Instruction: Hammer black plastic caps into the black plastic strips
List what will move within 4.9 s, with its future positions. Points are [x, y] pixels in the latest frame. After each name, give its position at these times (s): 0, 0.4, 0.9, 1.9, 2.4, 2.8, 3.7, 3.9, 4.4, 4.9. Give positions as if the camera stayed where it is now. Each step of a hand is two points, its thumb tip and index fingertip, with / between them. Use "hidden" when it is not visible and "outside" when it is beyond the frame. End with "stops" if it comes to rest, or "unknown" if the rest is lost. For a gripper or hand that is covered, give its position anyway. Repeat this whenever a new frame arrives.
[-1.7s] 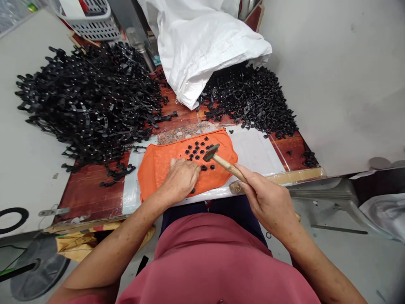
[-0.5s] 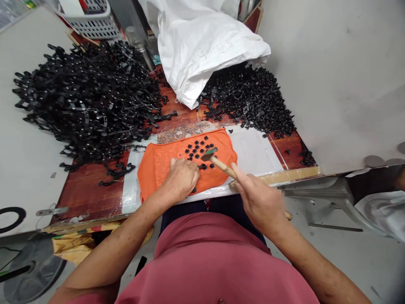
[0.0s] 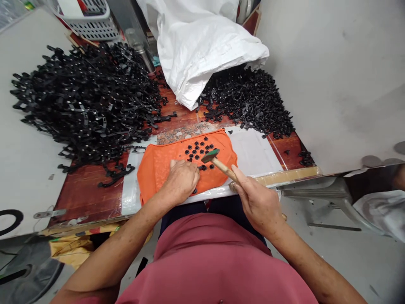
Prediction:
wooden-handled hammer: [225, 170] [233, 164] [243, 155] [238, 157] stops
black plastic strip: [196, 181] [196, 169] hidden hidden hidden hidden hidden hidden hidden hidden
black plastic strip: hidden hidden hidden [189, 116] [175, 160] [177, 159] [189, 175] [191, 172] [191, 165] [193, 172]
left hand: [197, 170]/[195, 178] [193, 169]/[190, 176] [115, 75]/[122, 82] [193, 110]/[198, 112] [175, 153]/[171, 166] [187, 156]/[183, 161] [191, 176]/[194, 172] [191, 171]/[193, 174] [187, 162]/[181, 174] [192, 168]/[188, 179]
right hand: [235, 187]/[229, 169] [244, 181]/[238, 160] [252, 167]/[245, 156] [248, 168]/[241, 160] stops

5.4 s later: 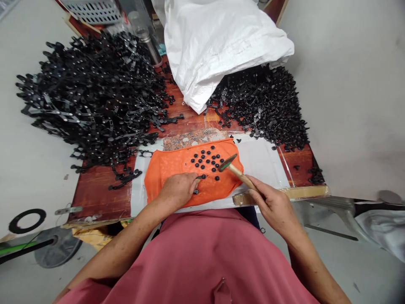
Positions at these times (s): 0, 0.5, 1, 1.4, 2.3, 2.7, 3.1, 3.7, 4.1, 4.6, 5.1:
wooden-handled hammer: [239, 175] [229, 179] [227, 175] [242, 170] [204, 160] [240, 161] [243, 167] [240, 164] [211, 158] [208, 163] [194, 159]
black plastic strip: [198, 182] [198, 182] [196, 177] [178, 164] [198, 190] [183, 167] [187, 166] [188, 168] [188, 167] [189, 167] [188, 173]
left hand: [196, 181]/[194, 187] [197, 181]/[195, 185] [193, 180]/[196, 177] [178, 160]/[184, 159] [198, 191]/[204, 177] [179, 157]/[182, 161] [184, 156]/[185, 161] [184, 158]/[186, 162] [185, 158]/[187, 161] [184, 158]/[187, 160] [194, 172]/[201, 167]
right hand: [252, 191]/[245, 176] [239, 193]/[232, 176] [241, 191]/[234, 172] [248, 186]/[245, 171] [203, 181]/[205, 183] [240, 177]/[237, 167] [244, 181]/[241, 173] [245, 178]/[241, 170] [224, 173]/[216, 157] [222, 173]/[215, 159] [202, 179]/[200, 175]

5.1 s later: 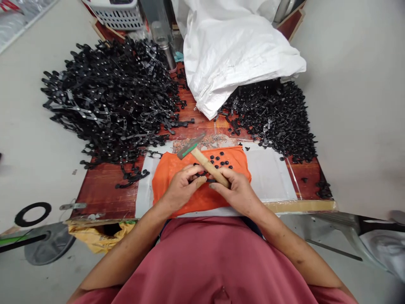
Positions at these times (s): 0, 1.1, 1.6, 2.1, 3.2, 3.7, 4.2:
wooden-handled hammer: [206, 164] [251, 175] [250, 174] [239, 175] [236, 177] [229, 170] [225, 171]
black plastic strip: [199, 177] [198, 179] [198, 178] [198, 179] [199, 180] [200, 177] [194, 184]
left hand: [204, 177]/[211, 172] [202, 173]/[197, 180] [202, 172]/[196, 181] [201, 171]/[196, 180] [202, 174]/[196, 180] [202, 173]/[197, 180] [200, 170]/[194, 179]
right hand: [213, 184]/[210, 181] [254, 190]/[252, 178] [255, 189]/[252, 177] [250, 190]/[243, 176] [246, 189]/[241, 177] [240, 187]/[233, 170] [238, 185]/[231, 168]

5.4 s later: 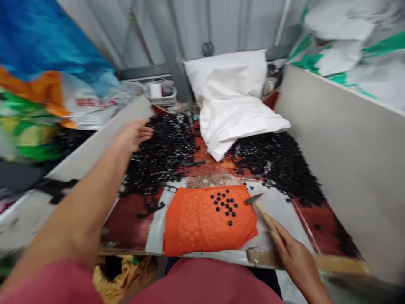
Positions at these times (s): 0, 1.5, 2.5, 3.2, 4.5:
wooden-handled hammer: [265, 215] [267, 215] [262, 214] [262, 215] [226, 198]
right hand: [269, 229]/[265, 214] [269, 227]/[269, 218] [266, 229]/[266, 216] [265, 229]/[266, 216] [237, 211]/[231, 195]

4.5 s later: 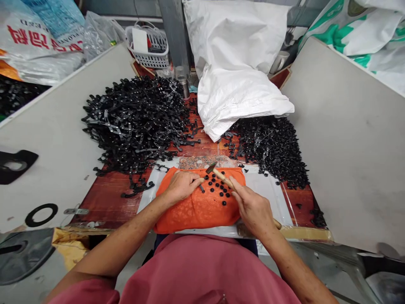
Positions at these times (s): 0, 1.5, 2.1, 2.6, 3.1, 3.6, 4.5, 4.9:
wooden-handled hammer: [225, 181] [259, 189] [258, 192] [259, 189] [231, 181] [230, 181] [227, 178] [239, 175]
black plastic strip: [201, 184] [203, 169] [206, 172] [207, 172] [206, 172] [199, 175] [197, 176] [201, 175]
left hand: [203, 178]/[194, 188] [203, 171]/[209, 168] [207, 173]/[206, 176] [208, 174]/[206, 176] [208, 174]/[206, 176] [204, 170]/[208, 168] [200, 168]/[205, 173] [199, 171]/[197, 178]
right hand: [236, 194]/[230, 178] [264, 201]/[261, 187] [263, 205]/[261, 192] [264, 203]/[261, 188] [242, 194]/[237, 178] [240, 193]/[235, 179] [238, 191]/[233, 176] [249, 190]/[244, 174]

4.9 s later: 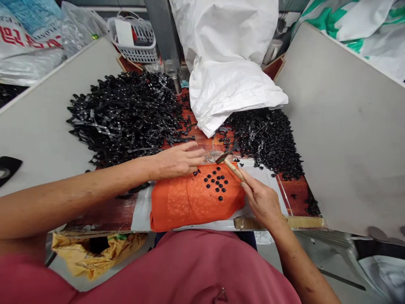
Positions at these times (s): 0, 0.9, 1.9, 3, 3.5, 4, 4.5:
wooden-handled hammer: [234, 170] [237, 183] [234, 186] [224, 183] [221, 185] [229, 179] [254, 192]
black plastic strip: [196, 172] [200, 189] [200, 188] [199, 187] [200, 186] [197, 187] hidden
left hand: [193, 168]/[192, 175] [199, 173]/[197, 178] stops
right hand: [244, 184]/[239, 169] [247, 200]/[242, 185] [243, 201]/[239, 187] [236, 197]/[229, 181] [234, 196]/[228, 180] [241, 197]/[236, 179] [262, 206]/[258, 192]

